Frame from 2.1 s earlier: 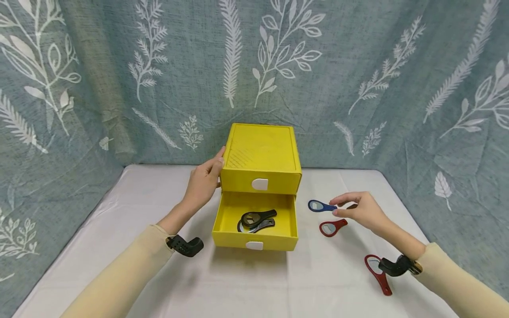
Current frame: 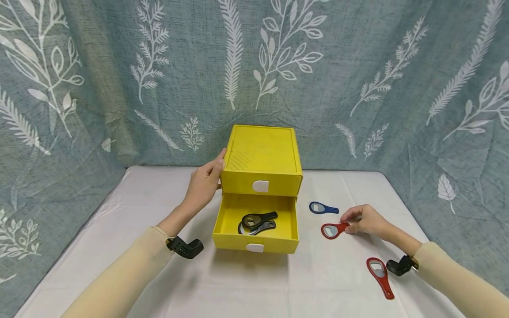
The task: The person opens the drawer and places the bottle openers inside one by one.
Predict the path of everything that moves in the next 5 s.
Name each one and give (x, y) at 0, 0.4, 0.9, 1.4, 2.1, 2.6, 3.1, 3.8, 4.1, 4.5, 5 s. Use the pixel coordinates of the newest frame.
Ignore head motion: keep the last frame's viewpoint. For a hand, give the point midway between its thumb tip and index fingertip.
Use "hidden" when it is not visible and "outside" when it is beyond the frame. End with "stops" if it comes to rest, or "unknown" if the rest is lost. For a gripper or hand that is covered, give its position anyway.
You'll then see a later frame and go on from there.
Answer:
red bottle opener: (336, 230) (337, 228) (336, 228) (335, 228) (327, 220) (322, 211) (294, 203) (260, 224) (265, 232) stops
right hand: (330, 224) (330, 225) (330, 227) (329, 226) (323, 220) (318, 213) (292, 205) (260, 210) (264, 209) (265, 211) (259, 233)

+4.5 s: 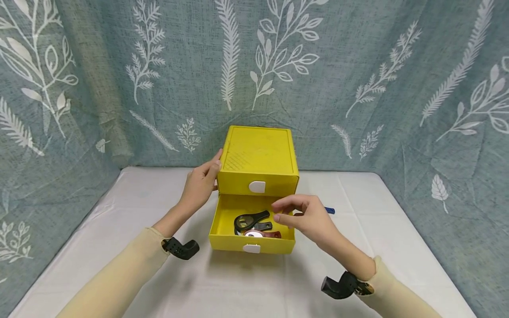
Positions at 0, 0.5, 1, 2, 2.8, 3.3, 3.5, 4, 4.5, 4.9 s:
yellow drawer with white handle: (252, 232) (252, 232) (252, 233) (254, 228) (254, 221) (255, 214) (255, 208) (255, 203) stops
right hand: (262, 211) (256, 234) (248, 242) (249, 242) (250, 229) (251, 216) (251, 209) (252, 203) (259, 216) (257, 221)

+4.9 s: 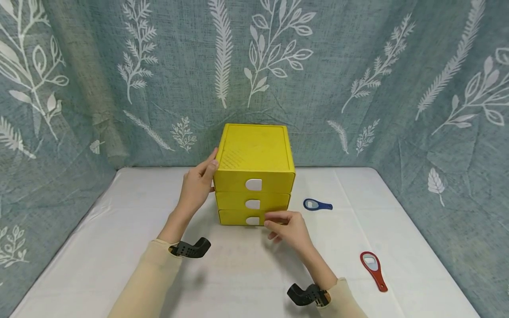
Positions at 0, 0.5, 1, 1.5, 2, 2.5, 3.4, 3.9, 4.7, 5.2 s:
yellow drawer with white handle: (252, 218) (252, 218) (252, 218) (252, 219) (252, 222) (251, 223) (251, 236) stops
right hand: (255, 219) (251, 216) (250, 217) (248, 221) (247, 222) (246, 224) (246, 248) (293, 243) (352, 250) (355, 260)

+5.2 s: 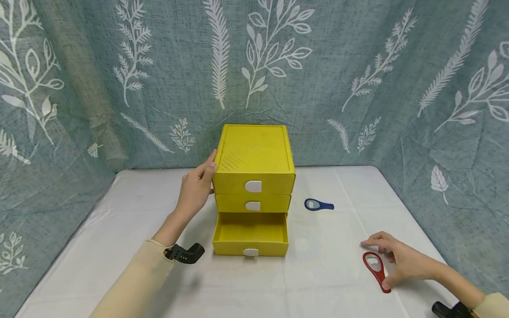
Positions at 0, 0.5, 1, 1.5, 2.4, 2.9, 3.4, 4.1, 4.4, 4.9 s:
red bottle opener: (377, 271) (370, 260) (367, 255) (369, 244) (335, 230) (298, 224) (267, 231) (259, 240) stops
right hand: (357, 261) (354, 254) (351, 250) (359, 244) (325, 231) (288, 226) (258, 224) (270, 220) (292, 207) (316, 196)

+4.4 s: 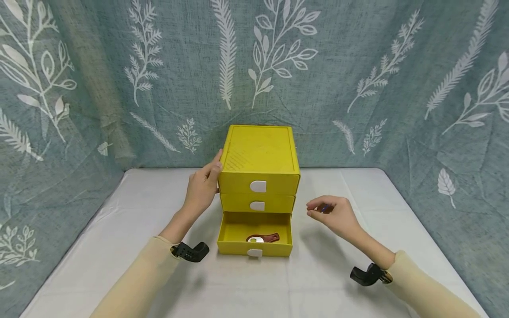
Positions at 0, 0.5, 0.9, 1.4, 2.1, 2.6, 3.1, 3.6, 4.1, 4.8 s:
blue bottle opener: (324, 208) (324, 208) (322, 207) (322, 207) (322, 206) (316, 211) (284, 222) (262, 224) (259, 237) (259, 234)
right hand: (296, 207) (321, 197) (320, 200) (319, 206) (317, 210) (311, 218) (281, 228) (262, 226) (264, 226) (260, 240)

